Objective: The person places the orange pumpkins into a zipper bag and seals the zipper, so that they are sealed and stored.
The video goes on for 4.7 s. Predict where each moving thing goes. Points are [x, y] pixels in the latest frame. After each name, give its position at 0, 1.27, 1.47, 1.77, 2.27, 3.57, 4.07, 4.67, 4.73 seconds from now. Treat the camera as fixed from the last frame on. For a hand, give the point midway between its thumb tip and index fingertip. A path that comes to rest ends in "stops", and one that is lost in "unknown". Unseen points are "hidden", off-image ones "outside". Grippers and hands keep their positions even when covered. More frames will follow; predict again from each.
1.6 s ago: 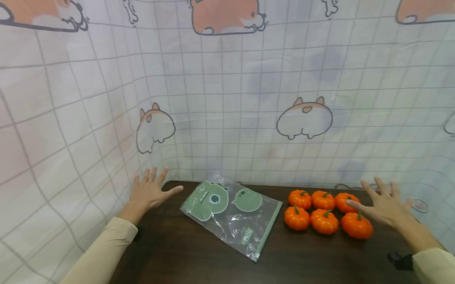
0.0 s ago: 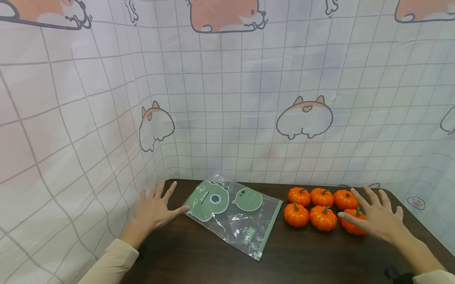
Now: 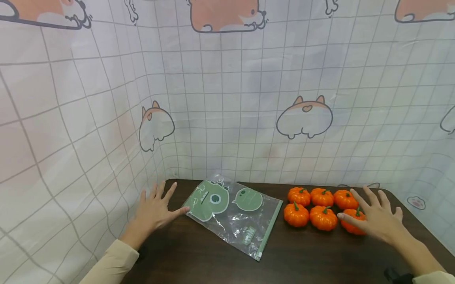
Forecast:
clear zipper bag with green dinosaur print: [232, 215] [232, 215] [232, 215] [232, 215] [232, 215] [231, 209] [230, 209] [230, 205] [230, 205]
right hand: [340, 197] [300, 209] [295, 209] [291, 206] [289, 208] [286, 211] stops

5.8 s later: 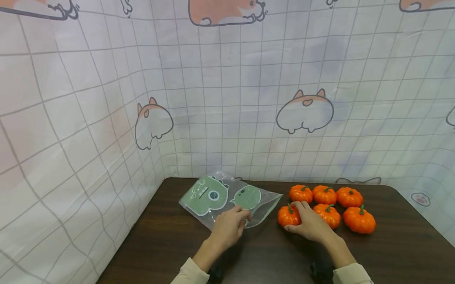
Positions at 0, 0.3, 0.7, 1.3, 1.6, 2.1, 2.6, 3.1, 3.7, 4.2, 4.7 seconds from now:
clear zipper bag with green dinosaur print: [230, 204] [229, 204] [229, 204] [230, 203] [232, 202] [238, 200] [244, 197] stops
small orange pumpkin: [289, 217] [289, 216] [282, 208] [270, 218] [267, 222] [268, 221] [272, 219] [271, 220] [271, 219] [271, 218] [267, 214]
right hand: [284, 213] [283, 211] [277, 205] [265, 214] [261, 217] [266, 212] [271, 206] [271, 217] stops

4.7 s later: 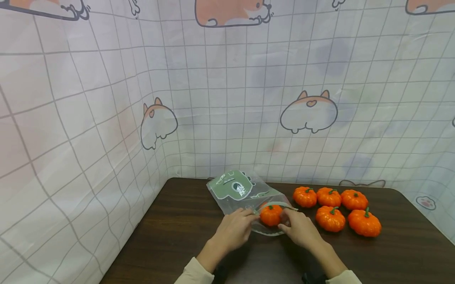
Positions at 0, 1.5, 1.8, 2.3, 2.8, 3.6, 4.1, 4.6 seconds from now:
small orange pumpkin: [330, 219] [330, 219] [330, 219] [330, 219] [324, 220] stops
right hand: [276, 220] [325, 198] [327, 200] [325, 205] [319, 212] stops

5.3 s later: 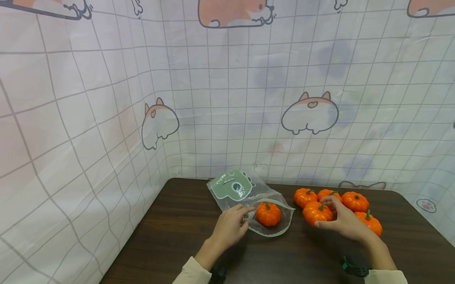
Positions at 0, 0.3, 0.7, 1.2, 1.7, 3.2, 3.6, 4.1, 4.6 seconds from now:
small orange pumpkin: [318, 215] [315, 213] [308, 213] [298, 217] [286, 223] [276, 225] stops
right hand: [313, 208] [311, 207] [305, 207] [294, 211] [283, 217] [272, 218] stops

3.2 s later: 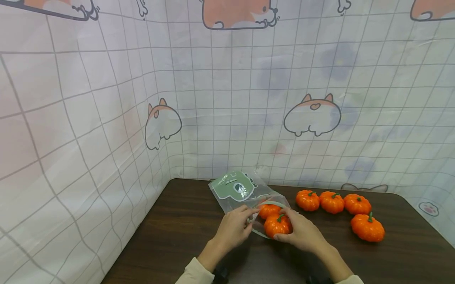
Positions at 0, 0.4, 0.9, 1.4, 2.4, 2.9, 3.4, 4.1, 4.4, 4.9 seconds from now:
right hand: [274, 219] [275, 219] [275, 221] [276, 220] [274, 220] [274, 219] [285, 212] [316, 200] [328, 198] [348, 199]

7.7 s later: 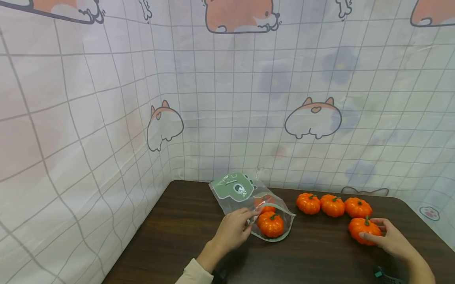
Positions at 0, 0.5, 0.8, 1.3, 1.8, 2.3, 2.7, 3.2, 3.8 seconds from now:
small orange pumpkin: [365, 231] [360, 226] [356, 223] [341, 216] [319, 213] [300, 221] [291, 232] [283, 237] [278, 232]
right hand: [360, 221] [357, 216] [352, 213] [337, 208] [316, 205] [298, 213] [289, 223] [282, 227] [276, 223]

